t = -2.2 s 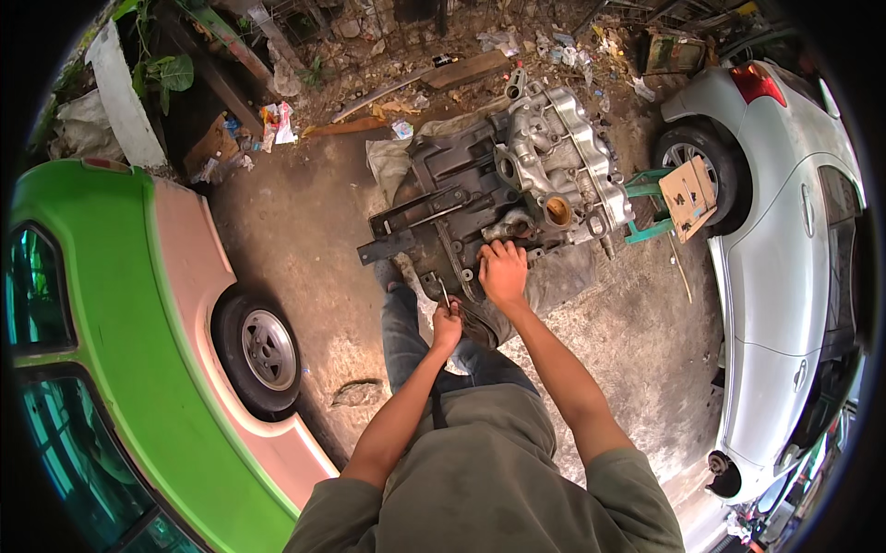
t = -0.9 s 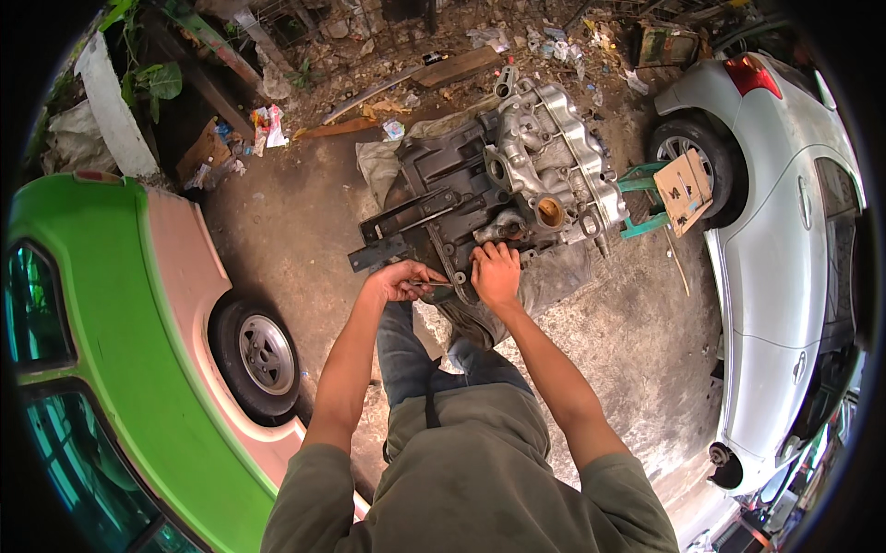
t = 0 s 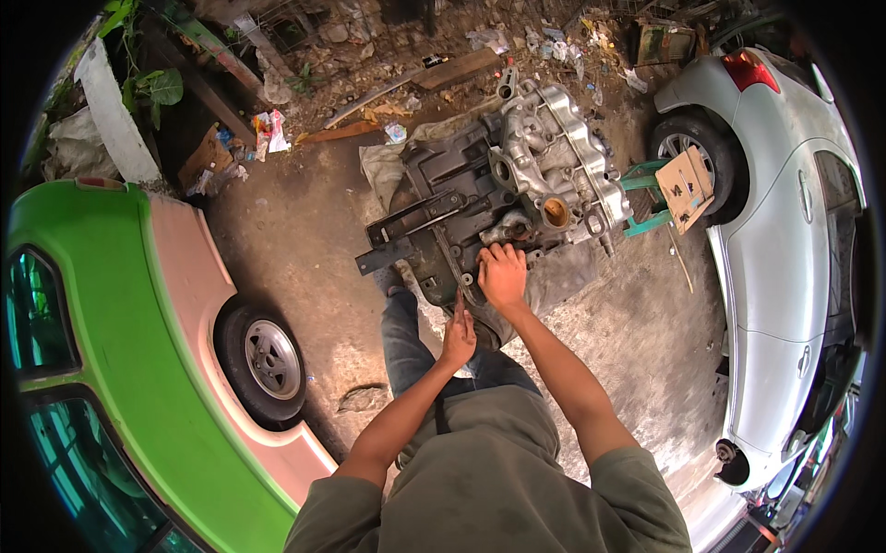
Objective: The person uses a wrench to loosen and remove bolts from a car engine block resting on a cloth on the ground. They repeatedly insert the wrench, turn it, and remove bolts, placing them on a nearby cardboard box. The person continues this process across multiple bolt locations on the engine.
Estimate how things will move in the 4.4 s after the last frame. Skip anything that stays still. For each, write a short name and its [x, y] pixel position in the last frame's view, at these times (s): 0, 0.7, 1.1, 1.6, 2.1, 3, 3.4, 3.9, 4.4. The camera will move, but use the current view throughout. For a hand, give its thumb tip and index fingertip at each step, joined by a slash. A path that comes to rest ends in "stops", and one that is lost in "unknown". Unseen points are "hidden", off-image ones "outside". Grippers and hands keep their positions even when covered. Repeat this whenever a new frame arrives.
small silver wrench: [461, 307] [443, 297] [439, 285] [440, 290] [439, 289] [442, 295] [441, 294] [452, 309] [446, 306]
left hand: [467, 310]/[457, 288] [444, 294]/[454, 285] [433, 279]/[452, 281] [434, 284]/[453, 285] [433, 282]/[450, 284] [447, 290]/[456, 288] [453, 285]/[451, 285] [460, 312]/[454, 287] [453, 301]/[453, 289]

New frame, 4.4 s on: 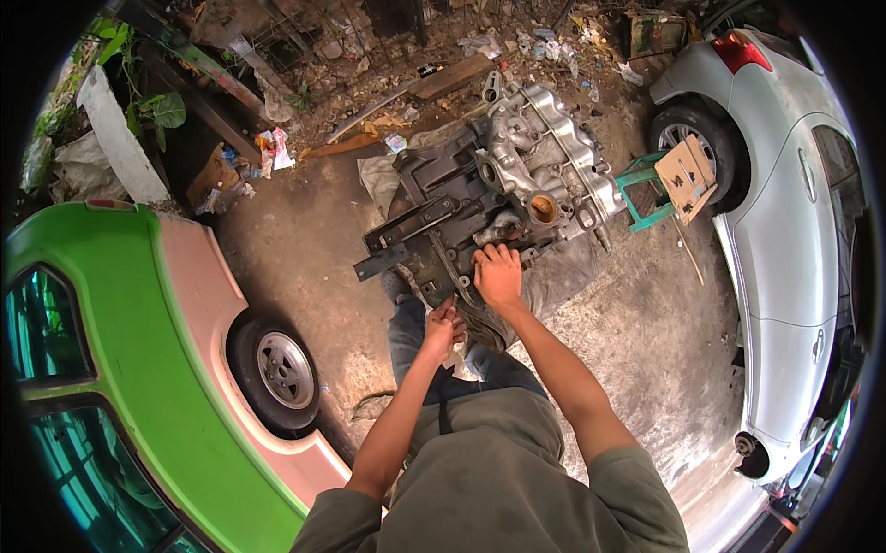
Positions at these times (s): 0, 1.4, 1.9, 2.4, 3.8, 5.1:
small silver wrench: [448, 310] [440, 297] [427, 293] [478, 339] [695, 273] [684, 208]
small dark bolt: hidden hidden hidden hidden [741, 223] [696, 204]
left hand: [455, 304]/[454, 293] [447, 294]/[452, 284] [431, 298]/[427, 278] [481, 348]/[483, 335] [697, 277]/[699, 276] [686, 212]/[686, 214]
right hand: [478, 263]/[478, 259] [477, 272]/[476, 259] [502, 304]/[500, 283] [539, 388]/[560, 362] [712, 326]/[713, 315] [685, 219]/[685, 213]

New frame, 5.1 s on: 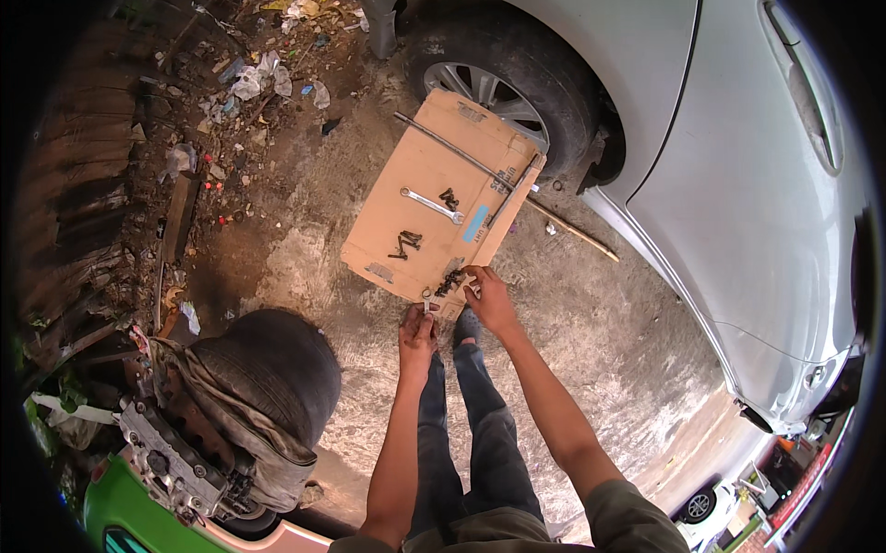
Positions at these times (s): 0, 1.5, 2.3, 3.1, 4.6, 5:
small silver wrench: [425, 307] [449, 483] outside outside [244, 504] [245, 484]
small dark bolt: [458, 278] [509, 551] outside outside hidden hidden
left hand: [430, 314]/[436, 312] [489, 488]/[489, 477] outside outside [245, 503]/[243, 496] [248, 485]/[248, 480]
right hand: [467, 289]/[466, 273] [504, 496]/[518, 483] outside outside [223, 506]/[220, 501] [220, 493]/[218, 486]

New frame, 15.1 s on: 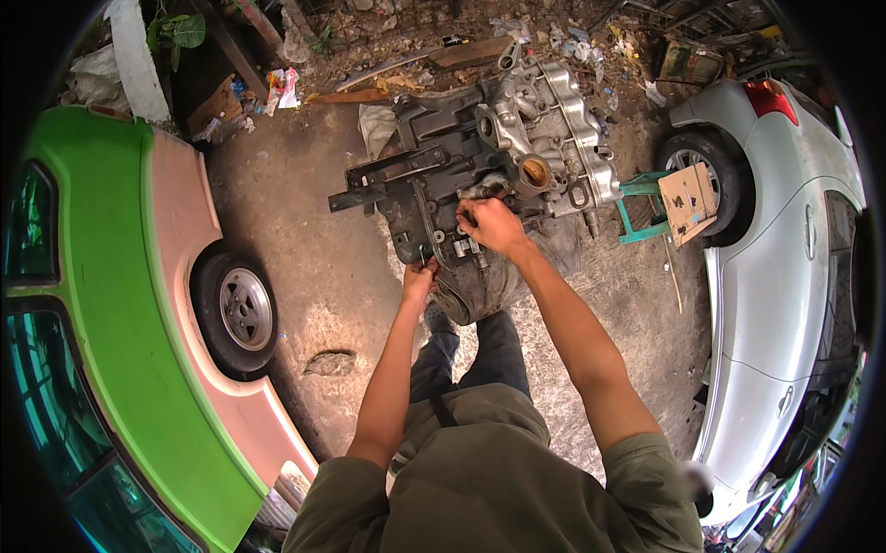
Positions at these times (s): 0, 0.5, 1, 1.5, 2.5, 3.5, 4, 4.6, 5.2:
small silver wrench: [422, 263] [424, 262] [420, 267] [413, 278] [419, 270] [428, 271] [429, 272] [417, 274] [418, 277]

